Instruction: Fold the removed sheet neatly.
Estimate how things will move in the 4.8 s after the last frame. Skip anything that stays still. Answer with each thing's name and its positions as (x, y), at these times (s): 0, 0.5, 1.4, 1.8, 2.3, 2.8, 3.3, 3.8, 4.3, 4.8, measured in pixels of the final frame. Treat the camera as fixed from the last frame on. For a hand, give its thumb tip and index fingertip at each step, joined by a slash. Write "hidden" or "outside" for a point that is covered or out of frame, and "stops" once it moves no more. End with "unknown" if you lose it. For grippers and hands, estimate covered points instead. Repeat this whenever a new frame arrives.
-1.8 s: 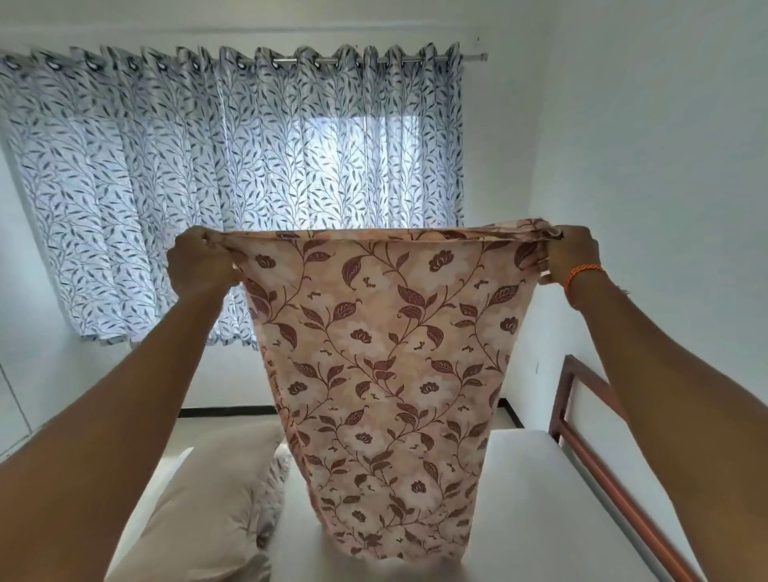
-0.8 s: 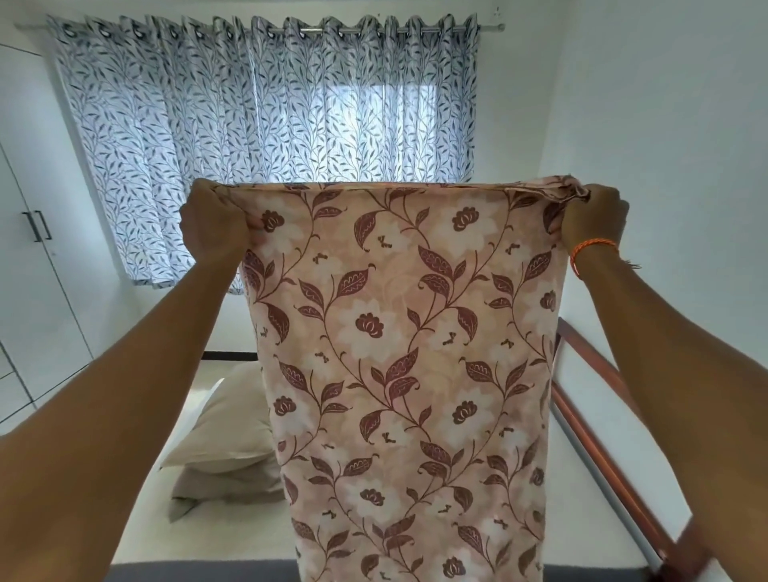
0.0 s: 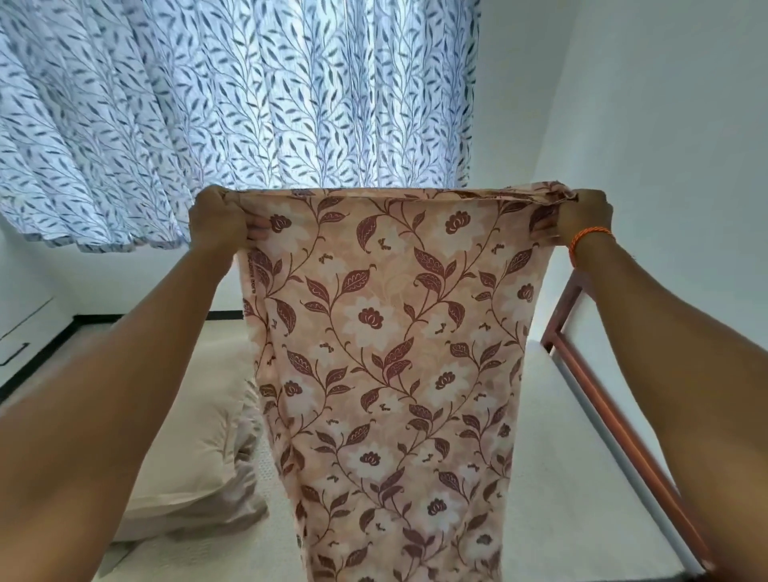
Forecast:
pink floral sheet: (396, 378) (404, 372) (404, 463) (399, 500) (410, 553) (406, 546) (404, 520) (406, 521) (407, 509) (412, 417)
left hand: (228, 211)/(253, 220) (286, 254)/(295, 252) (290, 417)/(305, 422) (300, 561)/(296, 553) outside outside (339, 531)/(311, 532) (355, 538)/(347, 545) (351, 500)/(351, 499) (357, 419)/(356, 416)
right hand: (566, 219)/(552, 215) (503, 243)/(493, 243) (503, 389)/(494, 394) (513, 523)/(515, 522) outside outside (475, 519)/(498, 507) (462, 533)/(471, 528) (468, 495)/(474, 497) (475, 417)/(475, 414)

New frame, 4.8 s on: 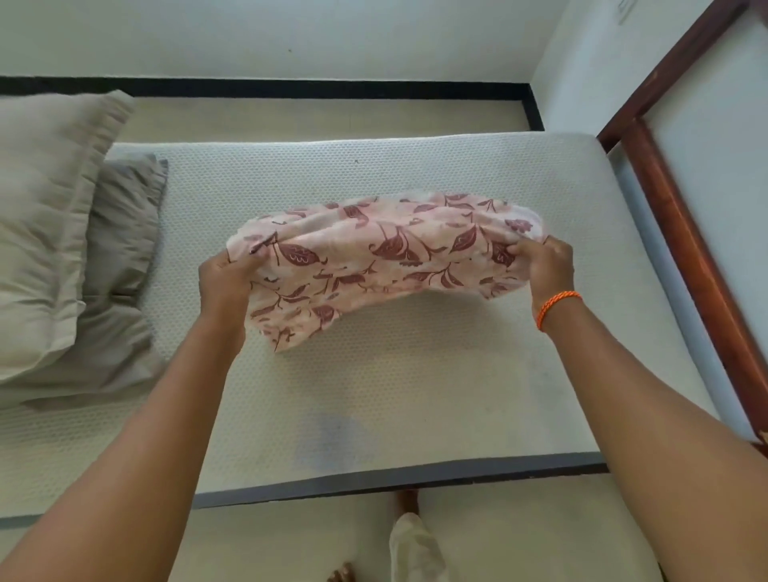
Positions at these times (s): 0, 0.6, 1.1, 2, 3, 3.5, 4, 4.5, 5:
pink floral sheet: (386, 250) (379, 354) (382, 346) (379, 346) (391, 345) stops
left hand: (270, 251)/(272, 246) (296, 399)/(285, 399) (285, 340)/(288, 330) (304, 318)/(275, 327) (276, 357)/(281, 376) (348, 322)/(339, 295) (327, 308)/(316, 288) (317, 299)/(309, 323) (348, 340)/(343, 318)
right hand: (510, 251)/(513, 247) (483, 373)/(483, 374) (471, 311)/(471, 312) (435, 325)/(479, 314) (495, 312)/(494, 314) (368, 328)/(367, 304) (455, 299)/(474, 282) (394, 329)/(404, 308) (357, 353)/(359, 326)

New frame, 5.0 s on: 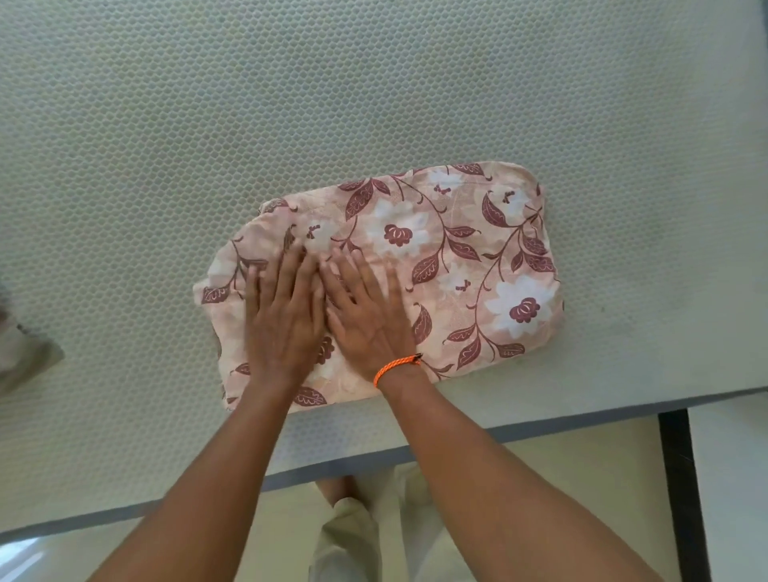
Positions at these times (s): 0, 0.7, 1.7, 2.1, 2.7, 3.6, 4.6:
pink floral sheet: (386, 282) (390, 286) (370, 242) (381, 118) (363, 290) (352, 290) (359, 294)
left hand: (313, 287)/(301, 251) (328, 269)/(284, 218) (308, 140)/(312, 163) (204, 97)/(236, 86) (253, 290)/(258, 284) (306, 255)/(298, 217) (313, 276)/(268, 289)
right hand: (330, 304)/(329, 262) (553, 305)/(580, 303) (419, 258)/(432, 255) (478, 170)/(519, 153) (448, 322)/(444, 310) (431, 250)/(423, 228) (423, 284)/(446, 304)

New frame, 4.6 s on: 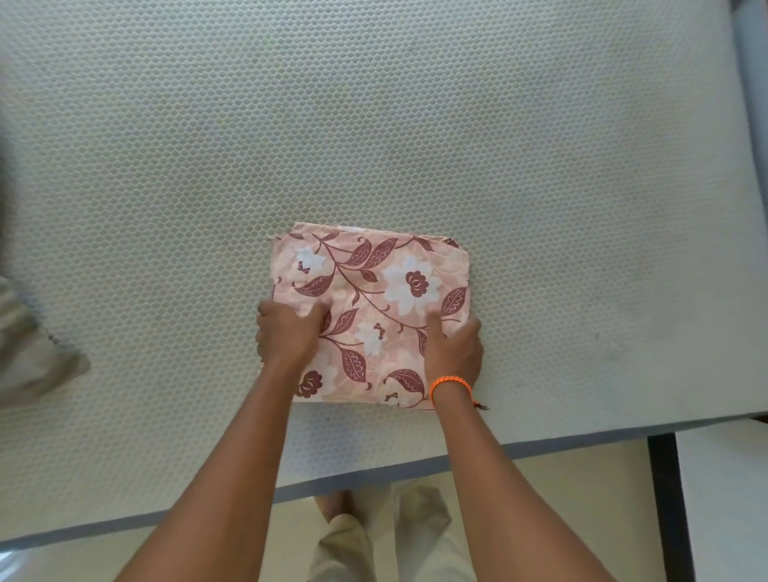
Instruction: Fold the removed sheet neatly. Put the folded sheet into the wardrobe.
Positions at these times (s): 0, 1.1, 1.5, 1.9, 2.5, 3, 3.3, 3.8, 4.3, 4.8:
pink floral sheet: (372, 316) outside hidden hidden hidden hidden hidden hidden hidden hidden

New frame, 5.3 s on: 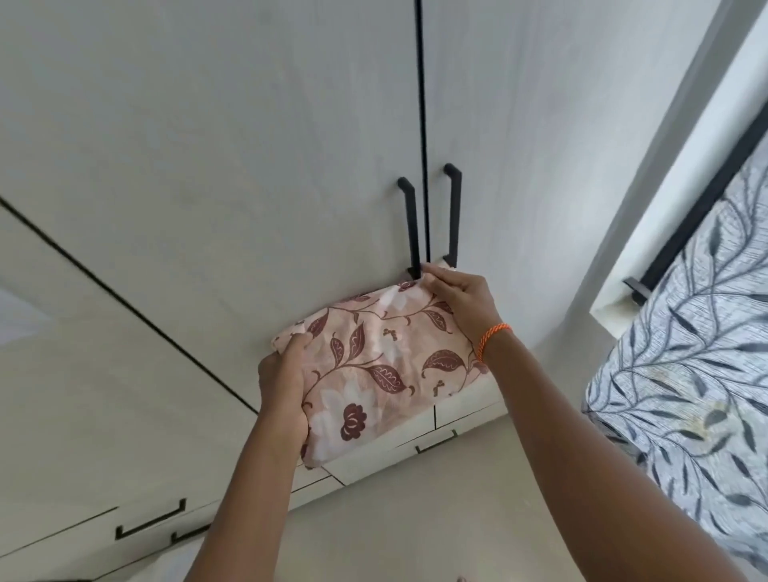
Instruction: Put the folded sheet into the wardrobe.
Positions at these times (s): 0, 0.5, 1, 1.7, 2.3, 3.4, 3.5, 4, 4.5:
pink floral sheet: (378, 362) (365, 423) outside outside (378, 546) (306, 257) (305, 265) (303, 258) (292, 250)
pale wardrobe door with black handle: (276, 192) (274, 201) (285, 280) (19, 327) stops
left hand: (312, 337)/(318, 342) (294, 392)/(301, 393) outside outside (293, 530)/(302, 505) (238, 260)/(240, 270) (250, 277)/(229, 274) (273, 262)/(271, 249) (271, 297)/(260, 289)
right hand: (428, 279)/(423, 267) (433, 316)/(431, 304) (397, 542)/(402, 496) outside (455, 442)/(426, 436) (344, 232)/(340, 214) (347, 248)/(344, 228) (336, 244)/(341, 228) (332, 269)/(325, 261)

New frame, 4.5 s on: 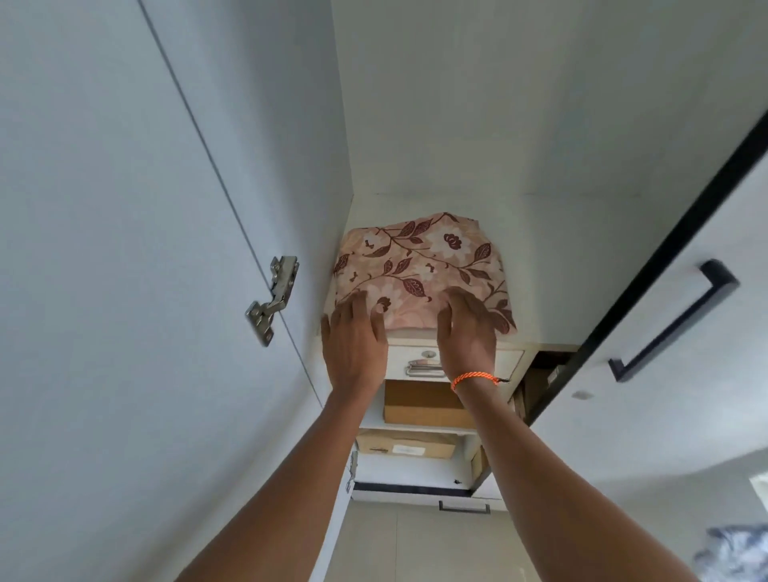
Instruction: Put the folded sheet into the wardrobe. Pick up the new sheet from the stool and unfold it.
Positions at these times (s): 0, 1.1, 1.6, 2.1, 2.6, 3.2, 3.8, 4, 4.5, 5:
pink floral sheet: (418, 274) outside outside hidden hidden hidden hidden hidden hidden hidden
pale wardrobe door with black handle: (120, 300) (120, 300) (265, 360) (425, 330) (420, 183) (415, 191) (419, 304) stops
left hand: (374, 314)/(364, 299) outside outside outside (615, 430)/(614, 462) (586, 344)/(584, 361) (338, 445)/(350, 452) (191, 493)/(202, 501) outside outside
right hand: (451, 310)/(445, 296) outside outside outside (662, 443)/(624, 453) (625, 345)/(598, 359) (395, 463)/(382, 473) (235, 523)/(221, 533) outside outside/(98, 556)

